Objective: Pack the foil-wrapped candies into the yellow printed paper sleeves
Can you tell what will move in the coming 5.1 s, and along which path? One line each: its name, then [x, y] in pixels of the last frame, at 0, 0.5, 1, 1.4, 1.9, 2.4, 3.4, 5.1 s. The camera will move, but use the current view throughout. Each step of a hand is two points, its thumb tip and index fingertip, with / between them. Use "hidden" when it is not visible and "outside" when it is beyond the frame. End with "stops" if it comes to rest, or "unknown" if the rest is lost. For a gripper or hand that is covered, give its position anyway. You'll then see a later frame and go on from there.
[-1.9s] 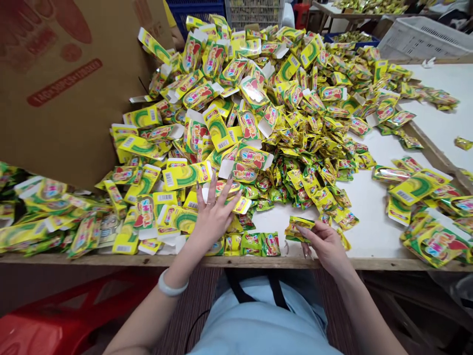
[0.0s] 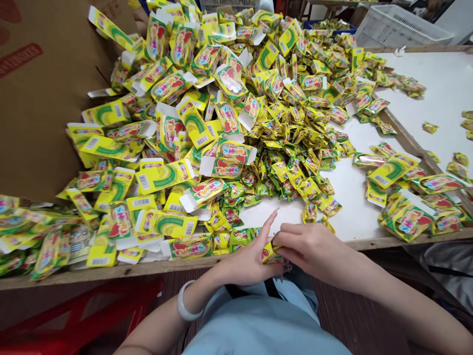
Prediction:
yellow printed paper sleeve: [271, 252] [282, 258] [379, 204] stops
yellow printed paper sleeve: [204, 193] [204, 193] [204, 193] [204, 193] [204, 193] [198, 194] [260, 237] [403, 204]
bunch of foil-wrapped candies: hidden hidden [325, 230] [304, 226] [271, 224] [281, 220] [279, 218] hidden
left hand: [286, 272]/[275, 212] [296, 277]/[282, 215] [248, 244]/[244, 232] [265, 241]/[261, 230] [269, 222]/[279, 221] [217, 202]/[216, 185] [286, 252]/[275, 242] [262, 210]/[266, 211]
right hand: [285, 248]/[284, 256] [300, 256]/[293, 268] [322, 229]/[333, 224] [307, 227]/[308, 227] [273, 227]/[278, 229] [279, 226]/[276, 218] [285, 227]/[282, 218] [283, 221]/[278, 227]

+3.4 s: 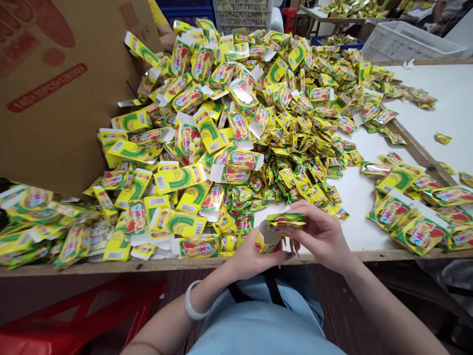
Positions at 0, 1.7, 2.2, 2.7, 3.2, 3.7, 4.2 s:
yellow printed paper sleeve: [268, 238] [412, 212] stops
yellow printed paper sleeve: [242, 158] [242, 158] [242, 158] [237, 154] [268, 236] [275, 248] [282, 259]
bunch of foil-wrapped candies: hidden [273, 221] [280, 224] [300, 216] [289, 226] [287, 240] hidden
left hand: [292, 255]/[281, 245] [269, 212]/[272, 214] [270, 219]/[279, 208] [245, 168]/[253, 151] [289, 252]/[282, 214] [286, 268]/[284, 219] [295, 284]/[296, 233]
right hand: [292, 229]/[289, 220] [290, 224]/[284, 230] [276, 227]/[274, 220] [296, 222]/[293, 226] [293, 228]/[282, 225] [300, 244]/[294, 253] [302, 244]/[297, 248]

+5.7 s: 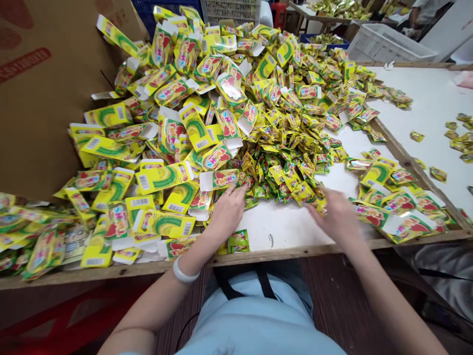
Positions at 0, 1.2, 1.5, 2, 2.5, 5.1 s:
yellow printed paper sleeve: [220, 179] [251, 213] [269, 220] [268, 237] [268, 243] hidden
bunch of foil-wrapped candies: [318, 204] [292, 219] [305, 209] [284, 236] hidden hidden
left hand: [243, 200]/[247, 184] [261, 211]/[244, 201] [279, 228]/[271, 218] [282, 254]/[277, 212] [276, 266]/[282, 218] [354, 257]/[351, 261]
right hand: [323, 206]/[324, 189] [287, 223]/[287, 217] [298, 212]/[299, 206] [294, 239]/[277, 242] [287, 242]/[282, 252] unknown

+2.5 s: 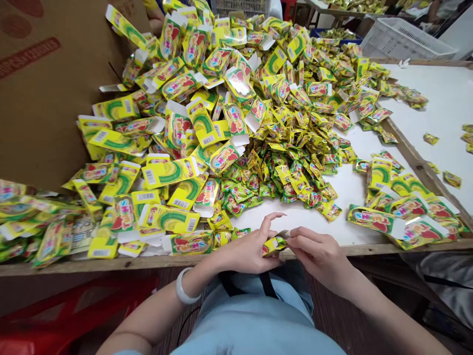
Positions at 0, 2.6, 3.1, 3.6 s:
left hand: [279, 266]/[286, 217] [358, 259]/[354, 263] [359, 260]/[382, 247] [224, 209]/[226, 192]

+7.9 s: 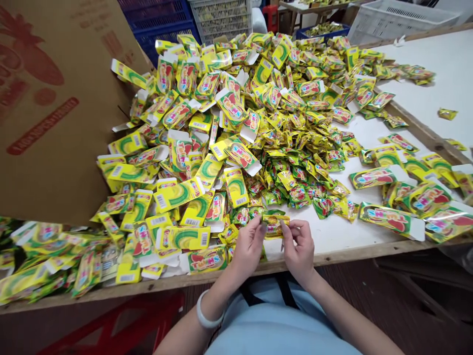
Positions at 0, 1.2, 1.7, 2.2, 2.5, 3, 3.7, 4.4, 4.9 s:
yellow printed paper sleeve: [236, 186] [272, 228] [274, 247] [290, 257] [293, 253] [403, 173] stops
bunch of foil-wrapped candies: [273, 224] [302, 211] [290, 241] hidden hidden hidden hidden hidden hidden
bunch of foil-wrapped candies: hidden hidden hidden hidden hidden [345, 208] [305, 225] [295, 243] [306, 224]
left hand: [268, 221]/[271, 228] [288, 240]/[279, 232] [291, 265]/[294, 243] [300, 284]/[304, 262] [309, 283]/[309, 247] [273, 226]/[267, 206] [310, 240]/[304, 215] [292, 242]/[292, 250] [223, 209]/[217, 187]
right hand: [283, 226]/[285, 229] [298, 220]/[300, 212] [296, 247]/[284, 247] [311, 262]/[295, 262] [305, 263]/[294, 269] [339, 205]/[359, 199] [308, 224]/[312, 214] [298, 235]/[287, 225] [303, 231]/[297, 227]

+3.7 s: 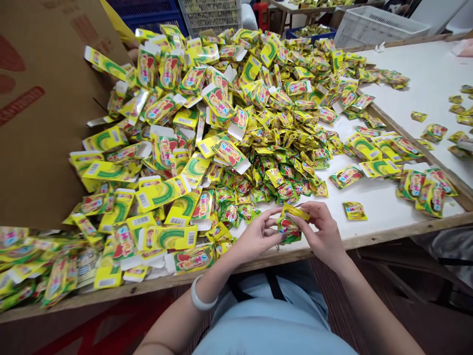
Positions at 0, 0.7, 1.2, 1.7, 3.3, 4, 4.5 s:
yellow printed paper sleeve: [163, 193] [163, 193] [161, 197] [252, 220] hidden hidden hidden
bunch of foil-wrapped candies: [291, 221] [280, 239] [292, 220] [313, 200] hidden hidden hidden
bunch of foil-wrapped candies: hidden hidden hidden hidden [233, 214] [253, 210] [284, 226]
left hand: [295, 236]/[290, 212] [276, 238]/[278, 246] [210, 208]/[203, 186] [271, 225]/[266, 218] [223, 220]/[219, 217] [250, 211]/[256, 217] [214, 203]/[200, 187]
right hand: [293, 220]/[297, 210] [284, 231]/[272, 221] [289, 227]/[284, 223] [307, 208]/[307, 201] [250, 221]/[248, 216] [269, 216]/[271, 215] [287, 226]/[278, 226]

